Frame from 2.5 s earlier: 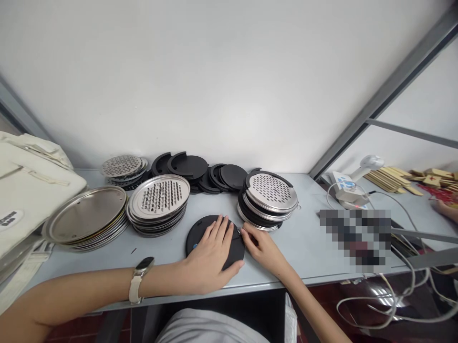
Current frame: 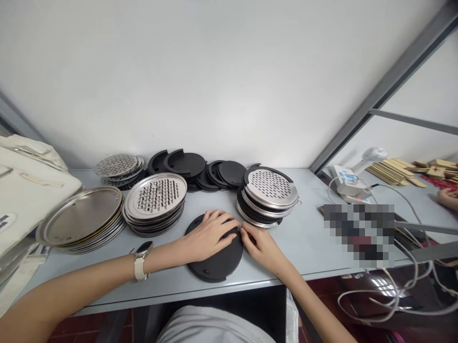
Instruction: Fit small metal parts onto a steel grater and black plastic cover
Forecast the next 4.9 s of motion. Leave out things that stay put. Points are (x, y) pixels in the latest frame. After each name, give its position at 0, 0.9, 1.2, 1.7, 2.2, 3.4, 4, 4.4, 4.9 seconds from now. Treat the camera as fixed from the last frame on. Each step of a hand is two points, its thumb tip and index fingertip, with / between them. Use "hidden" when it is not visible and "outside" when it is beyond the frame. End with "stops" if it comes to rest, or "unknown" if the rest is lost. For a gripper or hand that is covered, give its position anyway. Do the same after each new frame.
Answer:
left hand: (235, 235)/(243, 228) (235, 235)/(244, 227) (237, 238)/(246, 219) (237, 236)/(247, 224) (237, 235)/(244, 230) (236, 236)/(243, 233) (235, 237)/(244, 229) (234, 236)/(244, 228) (233, 235)/(239, 226)

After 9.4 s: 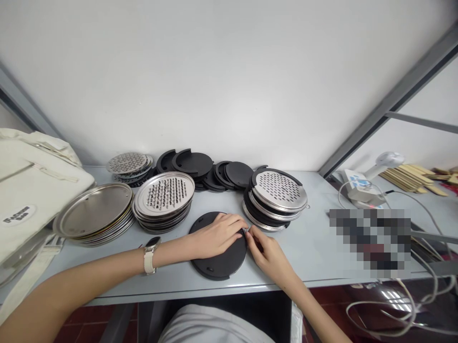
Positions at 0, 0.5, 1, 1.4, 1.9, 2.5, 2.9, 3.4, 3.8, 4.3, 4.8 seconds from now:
right hand: (248, 236)/(251, 245) (248, 235)/(253, 245) (248, 236)/(254, 246) (246, 236)/(250, 245) (248, 239)/(248, 245) (246, 235)/(251, 245) (246, 232)/(250, 244) (247, 234)/(242, 235) (246, 235)/(252, 246) (247, 236)/(254, 248) (246, 236)/(255, 249)

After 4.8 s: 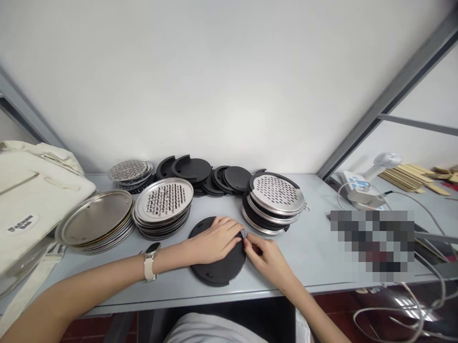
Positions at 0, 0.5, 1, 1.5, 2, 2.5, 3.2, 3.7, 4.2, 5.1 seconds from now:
right hand: (245, 241)/(254, 253) (246, 241)/(252, 254) (246, 241)/(250, 253) (246, 240)/(249, 252) (246, 239)/(249, 251) (245, 239)/(245, 247) stops

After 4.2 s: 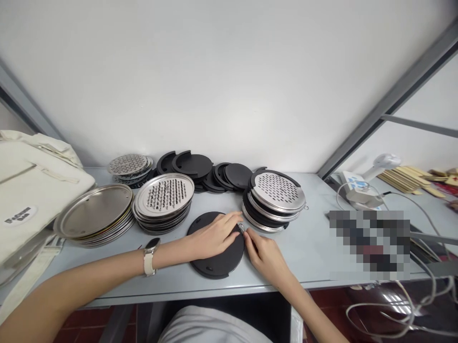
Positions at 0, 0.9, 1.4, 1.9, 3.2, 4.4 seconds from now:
left hand: (237, 233)/(246, 224) (238, 236)/(247, 233) (239, 236)/(249, 233) (239, 236)/(246, 235) stops

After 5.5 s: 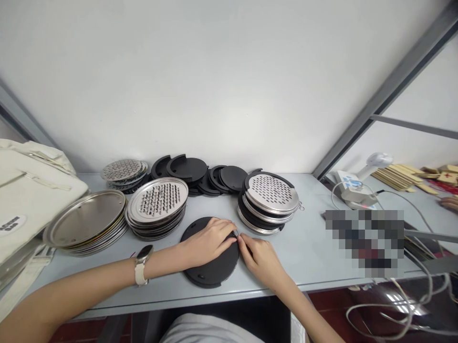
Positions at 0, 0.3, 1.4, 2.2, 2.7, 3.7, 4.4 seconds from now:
right hand: (240, 238)/(241, 250) (240, 239)/(240, 250) (221, 277)/(240, 249) (225, 269)/(239, 247) (233, 246)/(239, 247) (240, 240)/(240, 248) (240, 240)/(241, 250)

